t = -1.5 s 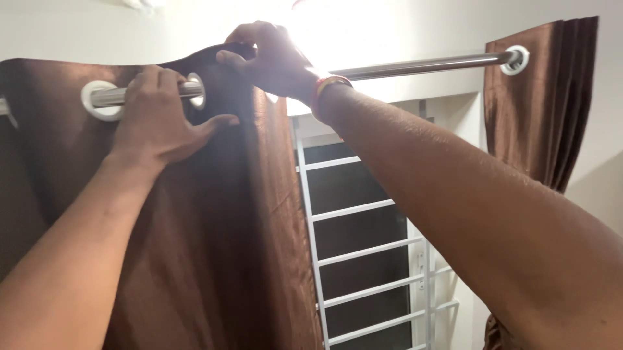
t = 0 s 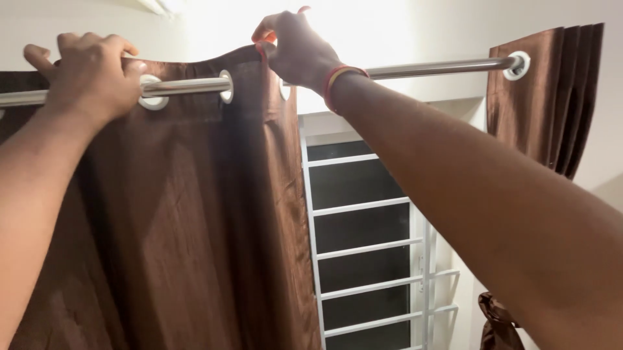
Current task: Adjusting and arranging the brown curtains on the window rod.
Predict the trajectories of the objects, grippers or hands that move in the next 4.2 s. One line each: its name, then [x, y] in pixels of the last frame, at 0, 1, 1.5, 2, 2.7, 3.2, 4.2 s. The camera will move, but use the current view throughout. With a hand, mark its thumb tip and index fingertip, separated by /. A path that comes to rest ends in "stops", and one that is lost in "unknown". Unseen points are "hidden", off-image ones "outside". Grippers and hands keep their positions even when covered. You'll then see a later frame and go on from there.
brown satin eyelet curtain: [175, 214] [238, 138] stops
brown satin eyelet curtain: [535, 136] [535, 136] [551, 193] [558, 179] [545, 192] [523, 181] [485, 199]
left hand: [139, 67]/[132, 59] [369, 89]/[363, 65] [447, 104]/[446, 75] [509, 109]/[509, 70] [533, 139]/[498, 99] [510, 221]/[468, 193] [483, 298]/[474, 292]
right hand: [259, 47]/[258, 40] [424, 79]/[423, 56] [516, 98]/[514, 60] [541, 103]/[559, 59] [538, 133]/[546, 121] [514, 218]/[512, 215] [505, 334]/[495, 305]

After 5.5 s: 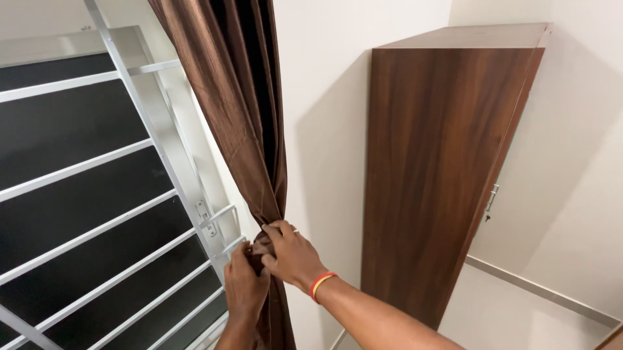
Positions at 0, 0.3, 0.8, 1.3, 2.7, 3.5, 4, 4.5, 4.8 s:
brown satin eyelet curtain: [243, 136] [250, 139] [254, 146] [274, 146] [273, 145] [275, 136] [272, 137] [280, 133] [280, 134]
left hand: [268, 267]/[249, 241] [271, 271]/[256, 248] [262, 266]/[259, 238] [280, 270]/[270, 247] [287, 281]/[275, 258] [289, 277]/[276, 260] [288, 278]/[287, 252] [283, 273]/[284, 250] [308, 283]/[288, 257]
right hand: [267, 255]/[267, 226] [271, 254]/[272, 233] [273, 243]/[273, 236] [269, 252]/[272, 231] [285, 250]/[290, 240] [300, 234]/[289, 221] [295, 254]/[282, 237] [303, 249]/[296, 228] [306, 249]/[302, 232]

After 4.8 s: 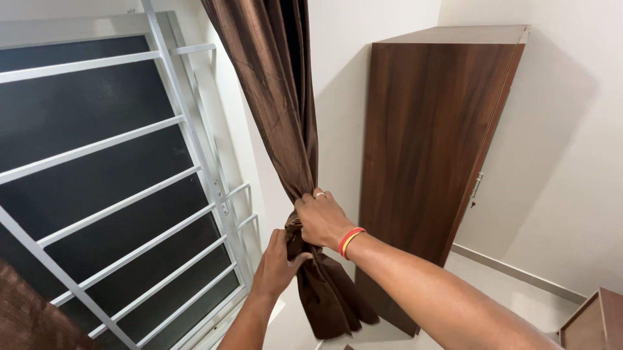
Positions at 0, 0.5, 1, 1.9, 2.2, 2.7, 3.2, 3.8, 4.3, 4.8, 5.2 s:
brown satin eyelet curtain: [284, 122] [277, 123] [288, 117] [288, 121] [287, 123] [295, 124] [285, 124] [293, 130] [294, 127] [292, 127] [299, 130]
left hand: [311, 255]/[291, 233] [293, 252]/[293, 236] [309, 253]/[291, 238] [297, 247]/[288, 233] [310, 253]/[297, 230] [307, 254]/[286, 236] [305, 266]/[303, 242] [300, 263]/[301, 239] [310, 255]/[283, 236] [301, 265]/[303, 247] [325, 263]/[303, 243]
right hand: [309, 224]/[305, 210] [300, 231]/[293, 204] [315, 213]/[312, 201] [322, 223]/[312, 205] [314, 229]/[301, 213] [321, 220]/[317, 202] [308, 236]/[296, 221] [301, 238]/[302, 219] [306, 223]/[297, 210] [305, 248]/[308, 229] [302, 239]/[308, 223]

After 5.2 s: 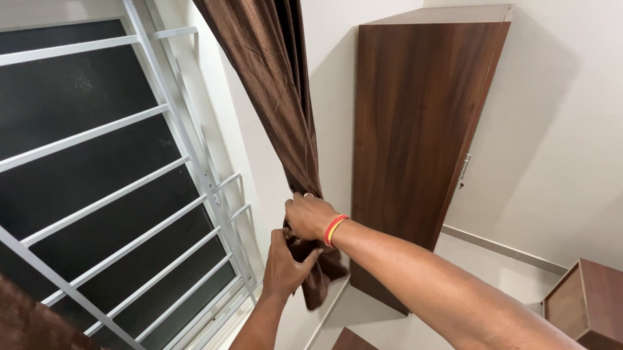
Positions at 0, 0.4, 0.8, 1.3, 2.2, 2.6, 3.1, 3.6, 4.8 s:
left hand: [314, 251]/[291, 232] [305, 249]/[285, 233] [294, 240]/[290, 235] [299, 243]/[298, 241] [301, 238]/[303, 242] [307, 247]/[310, 248] [298, 240]/[302, 243] [309, 243]/[313, 252] [319, 258]/[310, 242]
right hand: [290, 228]/[296, 211] [296, 230]/[297, 216] [304, 231]/[307, 224] [309, 246]/[310, 232] [309, 235]/[311, 223] [314, 251]/[313, 239] [311, 248]/[310, 239] [318, 248]/[321, 242] [320, 251]/[324, 249]

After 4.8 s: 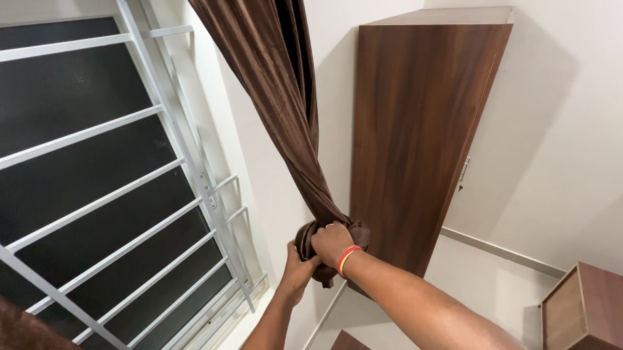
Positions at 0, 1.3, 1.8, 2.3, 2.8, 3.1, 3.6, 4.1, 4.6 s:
brown satin eyelet curtain: [285, 117] [288, 121] [292, 123] [303, 133] [308, 130] [308, 128] [307, 130] [287, 134] [284, 156]
left hand: [322, 257]/[313, 241] [321, 269]/[309, 252] [318, 269]/[316, 253] [315, 266]/[312, 253] [326, 268]/[331, 265] [333, 269]/[330, 253] [320, 260]/[303, 250] [309, 285]/[311, 286] [311, 230]/[311, 224]
right hand: [323, 251]/[327, 249] [323, 270]/[321, 259] [320, 256]/[324, 249] [326, 259]/[319, 247] [331, 275]/[327, 249] [334, 264]/[337, 250] [320, 262]/[320, 229] [324, 284]/[322, 269] [334, 277]/[329, 260]

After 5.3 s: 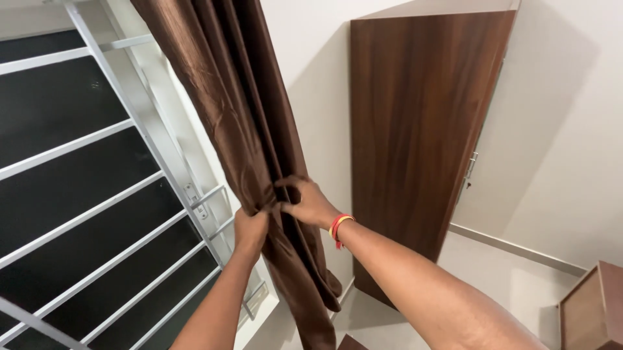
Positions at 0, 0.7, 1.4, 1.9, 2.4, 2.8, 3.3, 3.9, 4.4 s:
brown satin eyelet curtain: [255, 160] [218, 163] [216, 161] [215, 144] [206, 109] [200, 97] [194, 86] [209, 80] [204, 79]
left hand: [272, 205]/[269, 200] [237, 195]/[222, 184] [224, 194]/[203, 187] [227, 161]/[171, 121] [175, 43]/outside outside outside outside outside
right hand: [281, 207]/[278, 181] [238, 171]/[247, 156] [242, 168]/[252, 165] [241, 156]/[244, 146] [202, 39]/[215, 10] outside outside outside outside

